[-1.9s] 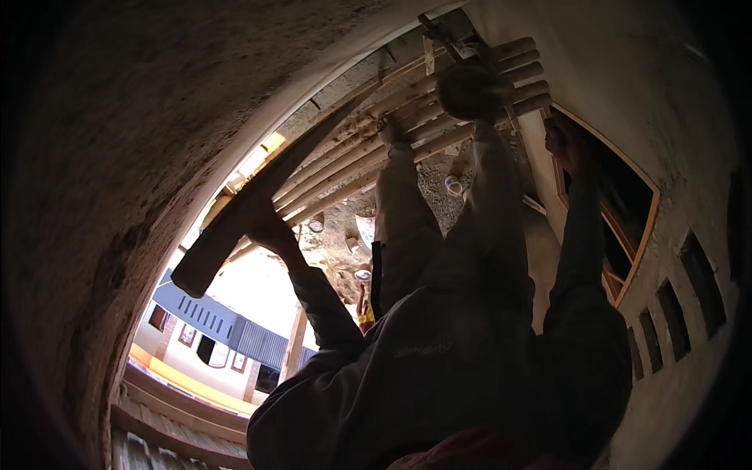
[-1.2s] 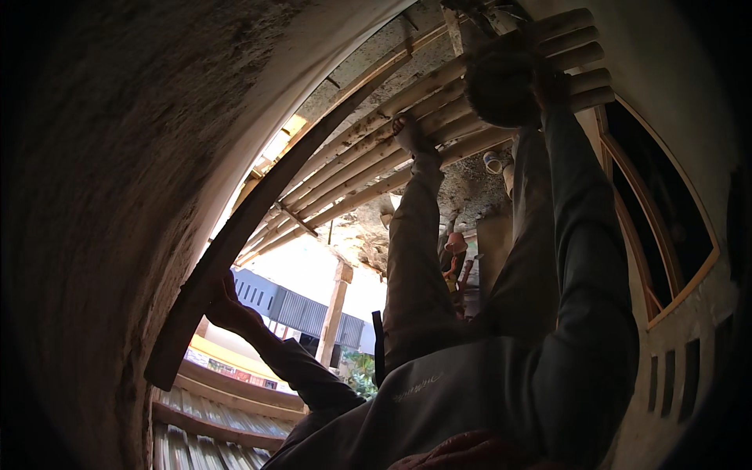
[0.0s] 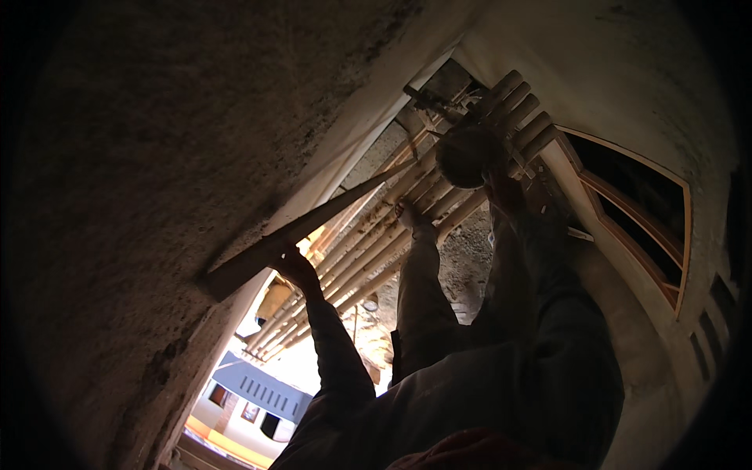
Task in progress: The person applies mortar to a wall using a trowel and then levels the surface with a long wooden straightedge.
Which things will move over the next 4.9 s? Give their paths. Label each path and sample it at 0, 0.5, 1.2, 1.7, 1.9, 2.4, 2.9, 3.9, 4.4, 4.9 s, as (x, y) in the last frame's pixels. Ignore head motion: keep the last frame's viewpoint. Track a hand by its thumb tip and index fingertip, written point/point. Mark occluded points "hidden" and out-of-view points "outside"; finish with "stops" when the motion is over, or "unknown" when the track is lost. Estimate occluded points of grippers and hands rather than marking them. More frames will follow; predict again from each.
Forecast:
long wooden straightedge: (315, 220) (297, 216) stops
pointed metal trowel: (490, 128) (508, 87) hidden hidden hidden outside outside hidden hidden hidden
left hand: (284, 241)/(269, 241) (265, 257)/(275, 247) unknown
right hand: (487, 186)/(489, 163) (508, 148)/(511, 132) unknown

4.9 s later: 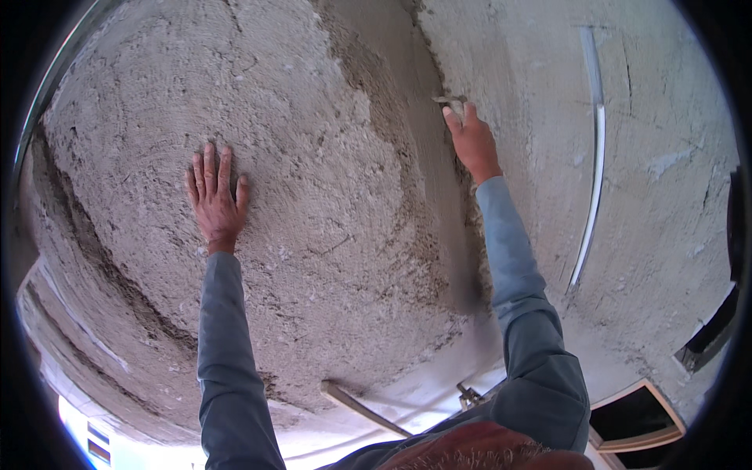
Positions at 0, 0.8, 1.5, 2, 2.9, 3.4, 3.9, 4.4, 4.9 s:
pointed metal trowel: (444, 94) outside outside outside outside outside outside outside (396, 34)
right hand: (445, 113)/(467, 106) (400, 5)/outside outside outside outside outside outside (421, 13)/outside (444, 48)/(440, 28)

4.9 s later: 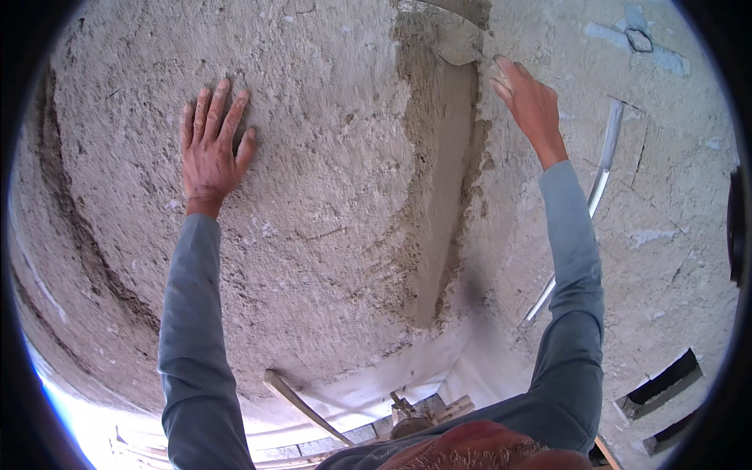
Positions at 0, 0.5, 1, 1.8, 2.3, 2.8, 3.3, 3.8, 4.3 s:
pointed metal trowel: (456, 41) (462, 48) (465, 39) (463, 148) (483, 190) (476, 154) (456, 197) (441, 240) (441, 256)
right hand: (496, 73)/(500, 53) (502, 78)/(504, 57) (504, 75)/(505, 54) (496, 179)/(500, 163) (493, 195)/(500, 174) (488, 203)/(495, 185) (483, 238)/(484, 224) (476, 272)/(475, 262) (473, 288)/(471, 277)

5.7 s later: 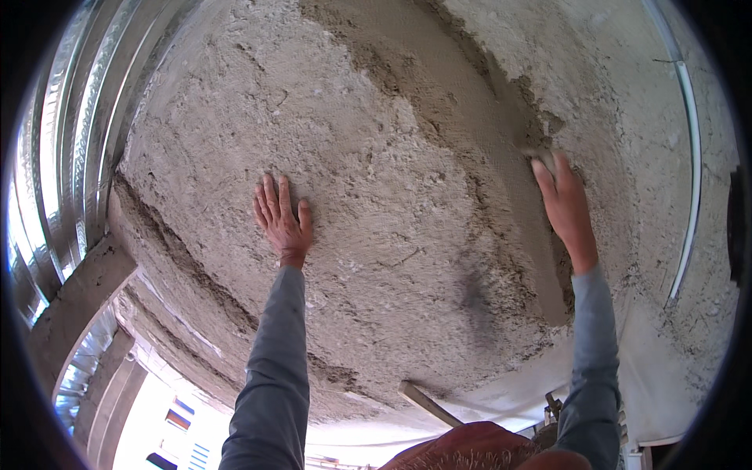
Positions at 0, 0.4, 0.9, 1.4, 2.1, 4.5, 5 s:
pointed metal trowel: (529, 146) (461, 52) (447, 7) outside hidden (551, 466) (564, 447)
right hand: (542, 163)/(550, 154) (470, 64)/(490, 52) (449, 19)/(470, 7) outside outside (538, 467)/outside (531, 409)/(526, 414)

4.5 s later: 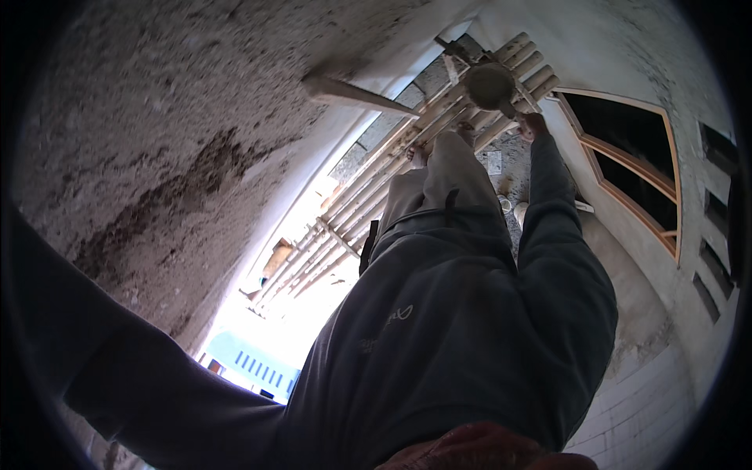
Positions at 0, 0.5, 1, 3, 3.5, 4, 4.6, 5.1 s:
long wooden straightedge: (358, 98) (358, 98) (358, 98) hidden (395, 71) (343, 133) (286, 140) (257, 183)
pointed metal trowel: (509, 109) (508, 88) stops
right hand: (513, 112)/(518, 115) (515, 38)/(508, 46) (483, 108)/(489, 102) unknown

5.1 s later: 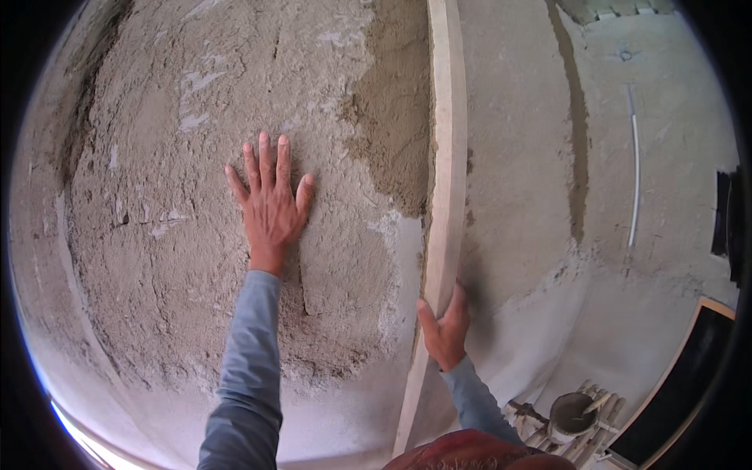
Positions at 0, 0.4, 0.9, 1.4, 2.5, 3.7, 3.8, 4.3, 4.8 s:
long wooden straightedge: (445, 206) (443, 171) (443, 224) (454, 277) (441, 207) (442, 247) (437, 253) (446, 248) (436, 247)
right hand: (420, 306)/(451, 280) (424, 235)/(455, 215) (428, 150)/(463, 137) (442, 125)/(476, 107) (434, 136)/(461, 110) (430, 138)/(464, 114) (423, 144)/(459, 120) (432, 95)/(462, 69) (407, 112)/(439, 83)

